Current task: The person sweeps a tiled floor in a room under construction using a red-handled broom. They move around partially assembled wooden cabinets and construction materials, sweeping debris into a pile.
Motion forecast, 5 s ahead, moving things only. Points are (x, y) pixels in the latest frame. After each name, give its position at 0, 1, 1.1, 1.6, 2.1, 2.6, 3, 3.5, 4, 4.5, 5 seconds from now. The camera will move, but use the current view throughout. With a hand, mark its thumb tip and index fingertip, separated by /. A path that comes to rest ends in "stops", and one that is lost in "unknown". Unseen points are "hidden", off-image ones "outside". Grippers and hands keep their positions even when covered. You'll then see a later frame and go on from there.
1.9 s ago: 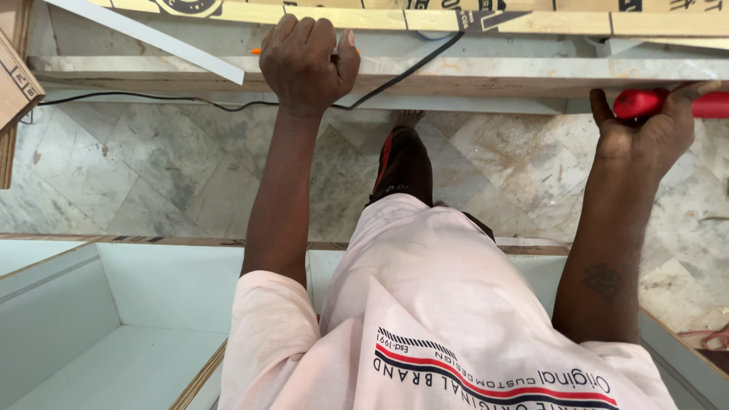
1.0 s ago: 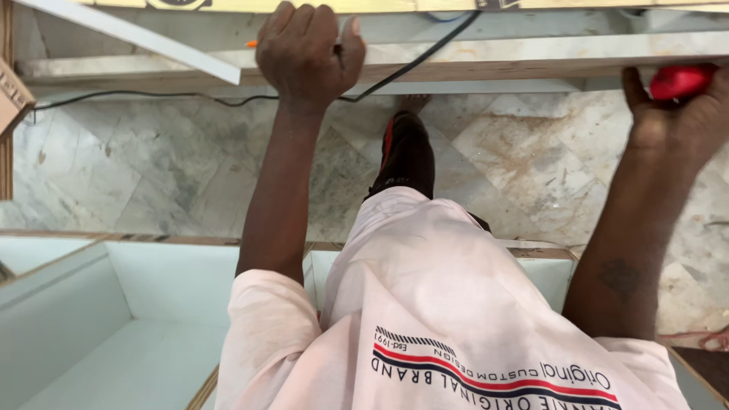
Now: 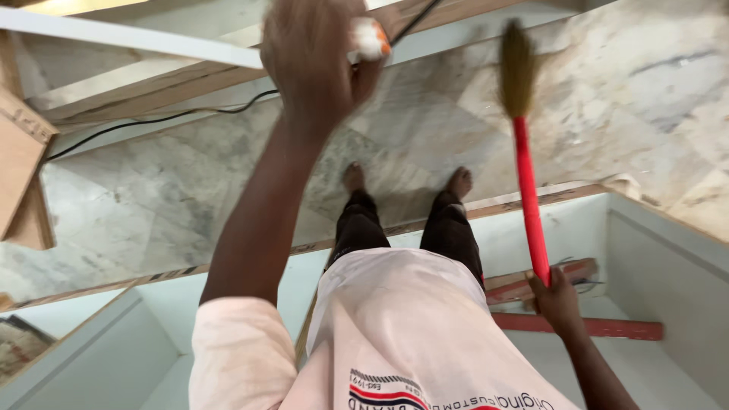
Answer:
red-handled grass broom: (522, 148) (465, 129) (523, 120) (501, 155) (646, 103) (488, 200) (646, 134) (620, 119) (650, 96) (641, 106) (549, 131)
small white and orange pen-like tube: hidden (358, 217) (370, 214) (419, 208) (486, 205) (493, 218) (494, 217) (527, 204) (542, 174) (562, 157) (516, 141)
right hand: (524, 269)/(535, 281) (473, 209)/(478, 196) (510, 201)/(517, 189) (511, 259)/(516, 241) (629, 189)/(633, 176) (541, 283)/(536, 264) (649, 218)/(647, 204) (606, 211)/(611, 199) (602, 197)/(611, 189) (584, 186)/(581, 187) (528, 135)/(521, 135)

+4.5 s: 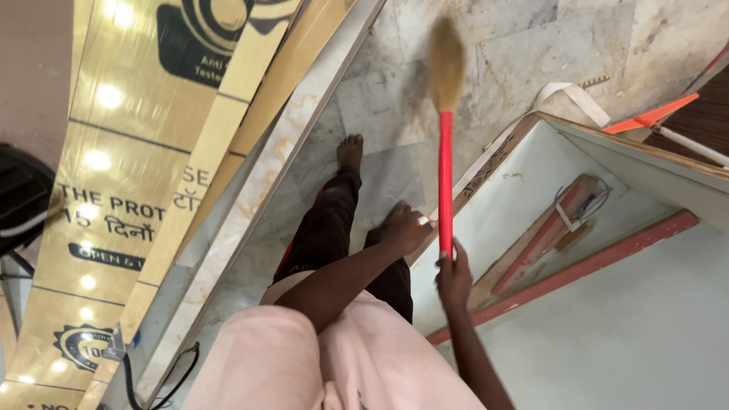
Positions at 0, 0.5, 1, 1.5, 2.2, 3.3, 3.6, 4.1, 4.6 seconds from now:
red-handled grass broom: (445, 139) (404, 195) (433, 127) (412, 279) (438, 200) (457, 250) (487, 205) (516, 188) (439, 295)
small white and orange pen-like tube: (423, 221) (388, 218) (404, 222) (398, 286) (383, 283) (405, 258) (420, 275) (467, 251) (408, 301)
left hand: (438, 221)/(424, 211) (403, 232)/(386, 228) (420, 227)/(398, 214) (403, 304)/(390, 300) (396, 293)/(390, 283) (406, 274)/(414, 254) (424, 288)/(425, 251) (475, 262)/(471, 230) (404, 318)/(402, 301)
right hand: (444, 254)/(452, 241) (378, 236)/(372, 241) (414, 257)/(405, 257) (395, 289)/(385, 291) (377, 311)/(373, 307) (391, 267)/(384, 268) (407, 292)/(402, 294) (454, 271)/(454, 274) (391, 299)/(385, 295)

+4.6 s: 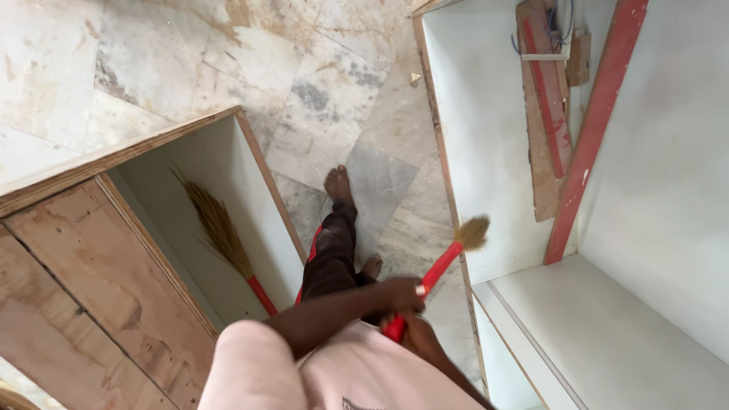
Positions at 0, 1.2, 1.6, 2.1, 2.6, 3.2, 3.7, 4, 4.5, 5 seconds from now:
red-handled grass broom: (443, 262) (360, 161) outside outside outside (334, 146) outside (265, 92) outside (400, 67)
small white and orange pen-like tube: (419, 290) (345, 182) outside (318, 16) (356, 33) (362, 178) (353, 175) (361, 168) (357, 176) (386, 170)
left hand: (422, 311)/(419, 292) (356, 200)/(349, 199) (351, 14)/outside (335, 22)/(329, 26) (368, 39)/(355, 14) (370, 184)/(364, 173) (360, 176)/(354, 165) (368, 170)/(363, 161) (365, 179)/(360, 169) (393, 175)/(384, 163)
right hand: (401, 302)/(395, 303) (338, 202)/(335, 206) (334, 36)/(329, 48) (326, 39)/(316, 44) (357, 55)/(353, 69) (448, 126)/(435, 122) outside (400, 119)/(376, 106) (419, 5)/outside (490, 78)/(484, 71)

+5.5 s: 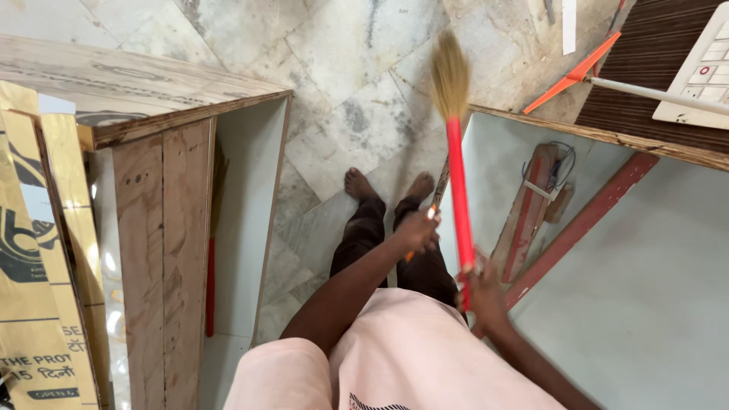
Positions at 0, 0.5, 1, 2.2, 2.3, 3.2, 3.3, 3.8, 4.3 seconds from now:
red-handled grass broom: (456, 154) (402, 81) (411, 193) (354, 219) (335, 213) (396, 108) (332, 64) outside (154, 98)
small white and orange pen-like tube: (432, 213) (387, 111) (400, 211) (449, 215) (419, 206) (352, 187) (287, 212) (59, 317) (78, 303)
left hand: (438, 217)/(438, 213) (395, 117)/(393, 102) (400, 216)/(402, 212) (458, 217)/(460, 207) (427, 208)/(423, 196) (365, 187)/(347, 174) (295, 212)/(274, 195) (57, 306)/(23, 319) (72, 300)/(55, 314)
right hand: (468, 267)/(477, 253) (393, 134)/(381, 142) (390, 220)/(380, 225) (473, 238)/(465, 219) (438, 225)/(443, 215) (454, 208)/(449, 173) (420, 201)/(408, 171) (181, 174)/(118, 113) (138, 132)/(139, 111)

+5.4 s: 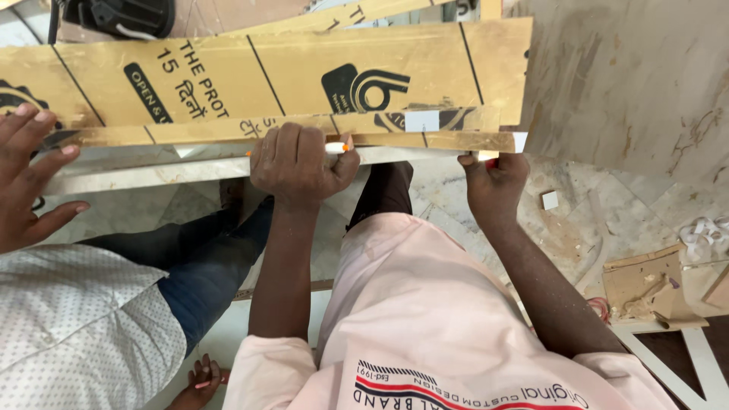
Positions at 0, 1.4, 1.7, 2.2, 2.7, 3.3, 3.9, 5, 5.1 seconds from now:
red-handled grass broom: (491, 163) (426, 285) (354, 205) (453, 214) (451, 220) (486, 204) (542, 282) (513, 292) (535, 286)
small white and orange pen-like tube: (331, 148) (468, 294) (352, 234) (263, 213) (401, 272) (447, 268) (486, 310) (488, 268) (504, 266)
left hand: (339, 130)/(315, 151) (461, 283)/(458, 278) (355, 240)/(344, 238) (270, 217)/(269, 209) (404, 280)/(402, 269) (457, 273)/(451, 263) (485, 321)/(481, 322) (480, 276)/(475, 277) (499, 273)/(496, 275)
right hand: (463, 151)/(473, 142) (492, 370)/(488, 341) (397, 269)/(400, 255) (461, 306)/(469, 288) (487, 282)/(484, 268) (486, 280)/(493, 269) (480, 330)/(478, 324) (492, 268)/(488, 265) (505, 276)/(501, 269)

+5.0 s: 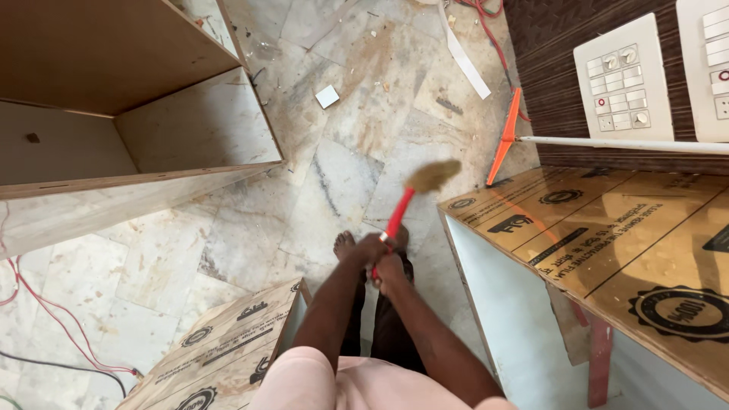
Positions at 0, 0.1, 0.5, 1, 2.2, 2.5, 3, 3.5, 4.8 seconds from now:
red-handled grass broom: (404, 200) (392, 176) (397, 187) (340, 105) (386, 89) (397, 93) outside (377, 3) (334, 45)
small white and orange pen-like tube: (383, 237) (376, 221) (372, 269) (364, 199) (357, 184) (358, 180) (358, 172) (358, 164) (389, 78)
small white square offcut: (327, 97) (327, 97) (327, 97) (327, 97) (327, 97) (327, 97) (262, 11) hidden outside
left hand: (391, 249)/(396, 246) (383, 229)/(390, 223) (377, 275)/(385, 267) (370, 206)/(376, 190) (363, 176)/(363, 178) (362, 171)/(364, 174) (363, 162)/(364, 167) (362, 155)/(365, 161) (394, 71)/(384, 71)
right hand: (376, 248)/(373, 257) (383, 227)/(376, 236) (361, 280)/(364, 274) (378, 214)/(377, 218) (525, 101)/(508, 80) (499, 47)/(472, 51) outside outside (414, 27)/(405, 22)

